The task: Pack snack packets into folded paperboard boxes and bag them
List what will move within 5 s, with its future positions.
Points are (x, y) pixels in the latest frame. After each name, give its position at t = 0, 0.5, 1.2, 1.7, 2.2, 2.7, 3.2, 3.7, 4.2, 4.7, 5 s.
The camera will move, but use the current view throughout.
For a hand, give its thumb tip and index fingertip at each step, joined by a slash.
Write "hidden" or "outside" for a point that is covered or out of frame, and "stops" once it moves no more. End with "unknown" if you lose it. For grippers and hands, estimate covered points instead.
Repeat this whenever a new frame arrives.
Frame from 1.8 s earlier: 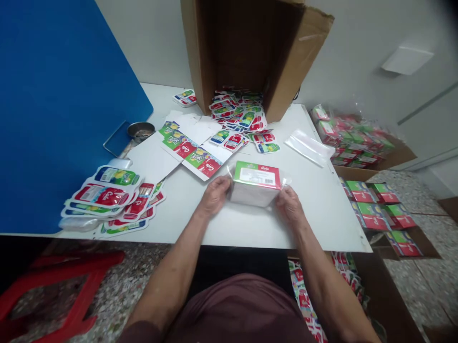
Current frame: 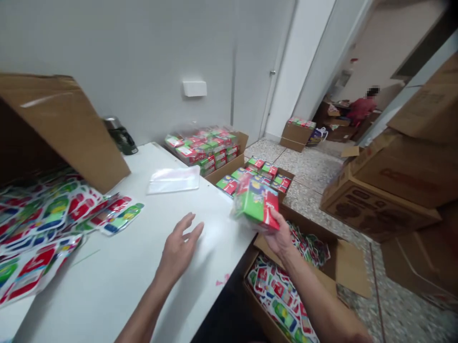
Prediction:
red and green box in clear plastic bag: (256, 202) (293, 185) (276, 181) hidden hidden hidden hidden hidden hidden hidden hidden
folding paperboard box with white interior: outside outside outside outside outside outside hidden (12, 325) (109, 335) (154, 305) (129, 311)
left hand: (201, 225)/(194, 216) (211, 218)/(206, 211) (212, 218)/(207, 212) (204, 228)/(202, 226) outside outside unknown
right hand: (271, 210)/(263, 207) (300, 184)/(297, 185) (274, 190)/(278, 188) (215, 229)/(220, 217) (146, 317)/(161, 293) (142, 317)/(157, 304) (47, 299)/(92, 252) (79, 259)/(120, 228) (126, 316)/(116, 288) (161, 277)/(165, 268) (168, 300)/(167, 261)

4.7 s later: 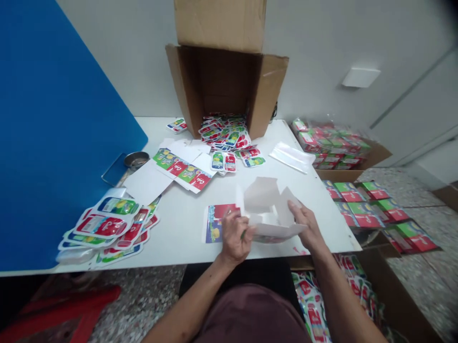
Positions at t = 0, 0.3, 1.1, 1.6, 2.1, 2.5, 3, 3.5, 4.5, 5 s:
folding paperboard box with white interior: (263, 212) (252, 202) (254, 201) (253, 203) (256, 209) (254, 214) (254, 216) (255, 228) (184, 208) (179, 209)
green and red twin snack packet: (224, 162) (224, 162) (224, 162) (224, 162) (224, 162) (224, 162) (224, 162) (224, 162) (219, 160) (237, 185)
left hand: (253, 225)/(253, 229) (247, 223)/(242, 216) (244, 219)/(235, 202) (243, 202)/(237, 185) (244, 204)/(237, 188) (242, 209)/(243, 201) (245, 207)/(243, 190) (244, 213)/(244, 205) (167, 205)/(166, 214) (165, 206)/(160, 219)
right hand: (291, 200)/(283, 198) (297, 214)/(304, 194) (254, 226)/(255, 212) (256, 233)/(253, 218) (259, 200)/(259, 190) (266, 206)/(261, 206) (259, 209)/(261, 195) (270, 227)/(264, 207) (210, 159)/(212, 149) (226, 180)/(226, 171)

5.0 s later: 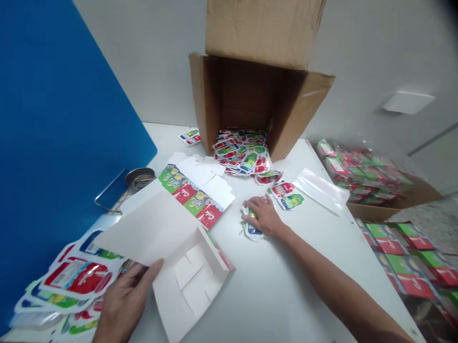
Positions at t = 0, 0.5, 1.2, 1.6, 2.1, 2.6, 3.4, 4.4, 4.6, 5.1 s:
green and red twin snack packet: (254, 223) (269, 255) (269, 255) (275, 257) (278, 262) (291, 269) (282, 281) (286, 338) stops
torn green and red twin snack packet: hidden (260, 225) (260, 225) (260, 225) (260, 225) (260, 225) (257, 233) (281, 242) (279, 249) (279, 245)
green and red twin snack packet: (287, 196) (282, 197) (289, 278) (301, 296) outside stops
left hand: (164, 263)/(155, 279) outside (270, 296)/(267, 280) (275, 285)/(260, 255) (279, 283)/(260, 252) (292, 289)/(283, 267) (282, 292)/(279, 282) (281, 262)/(281, 261) (274, 265)/(276, 269) (281, 256)/(277, 253)
right hand: (244, 219)/(243, 205) (276, 198)/(276, 186) (289, 278)/(287, 239) (303, 274)/(310, 266) (297, 284)/(275, 247) (277, 248)/(269, 219) (261, 244)/(248, 235) (285, 256)/(287, 242) (289, 252)/(284, 242) (306, 240)/(281, 225)

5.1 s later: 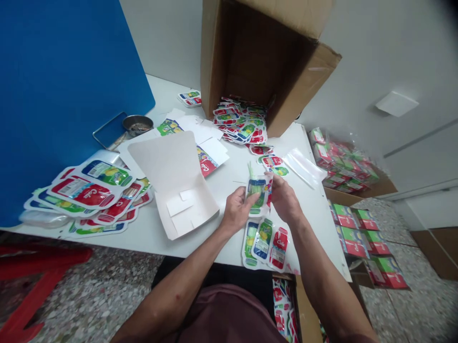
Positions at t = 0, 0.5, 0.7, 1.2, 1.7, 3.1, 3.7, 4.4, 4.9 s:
torn green and red twin snack packet: (259, 195) (264, 204) (264, 203) (260, 208) (254, 210) (235, 223) (232, 226) (230, 228) (237, 225)
left hand: (259, 194)/(257, 195) (258, 203)/(259, 200) (257, 201)/(258, 197) (264, 212)/(263, 213) (261, 214)/(263, 214) (234, 228)/(237, 227) (230, 230)/(233, 224) (228, 232)/(230, 229) (235, 227)/(236, 223)
right hand: (281, 180)/(264, 175) (271, 203)/(271, 197) (270, 199)/(270, 198) (279, 197)/(284, 179) (262, 211)/(257, 202) (242, 183)/(240, 177) (249, 186)/(244, 185) (244, 181)/(240, 175) unknown

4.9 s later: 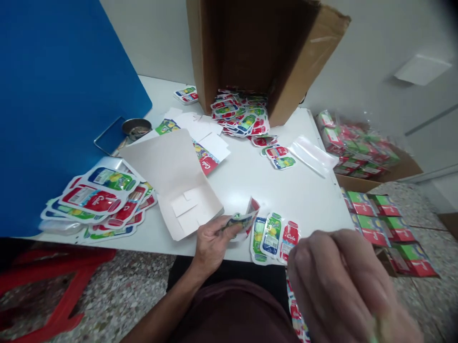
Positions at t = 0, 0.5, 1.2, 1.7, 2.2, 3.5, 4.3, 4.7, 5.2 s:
torn green and red twin snack packet: (243, 222) (242, 228) (256, 219) (255, 226) (254, 231) (250, 235) (79, 197) (94, 192) (97, 183)
left hand: (240, 224)/(241, 220) (237, 231)/(238, 226) (243, 225)/(245, 215) (241, 218)/(243, 214) (241, 213)/(242, 210) (237, 226)/(237, 227) (57, 189)/outside (126, 201)/(118, 187) (122, 188)/(110, 180)

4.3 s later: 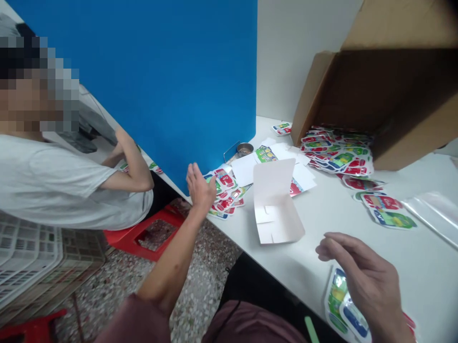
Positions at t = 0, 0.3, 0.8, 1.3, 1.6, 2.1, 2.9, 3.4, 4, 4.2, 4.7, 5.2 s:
green and red twin snack packet: (336, 300) (336, 300) (336, 300) (336, 300) (342, 287) (349, 280) (353, 267) (353, 263) (358, 248) (361, 260) (341, 249) (336, 252)
torn green and red twin snack packet: (219, 181) (220, 180) (222, 176) (220, 172) stops
green and red twin snack packet: (361, 319) (361, 319) (361, 319) (361, 319) (365, 312) (392, 312) (437, 314) (411, 290) (364, 259) (380, 276) (342, 254) (337, 257)
small bunch of green and red snack packets: (386, 210) (386, 210) (386, 210) (386, 210) (386, 210) (386, 210) (386, 210) (386, 210) (386, 210) (386, 210) (386, 210) (383, 198)
left hand: (215, 174)/(200, 162) (231, 192)/(229, 182) (232, 183)/(227, 175) unknown
right hand: (330, 246)/(328, 237) (354, 258)/(354, 255) (380, 271)/(378, 268) (416, 320)/(445, 320) (373, 305)/(400, 307) (416, 303)/(422, 314) outside (450, 296)/(439, 293) (398, 285)/(424, 277) (402, 290)/(413, 249) (385, 246)/(394, 225) (382, 179)/(380, 180)

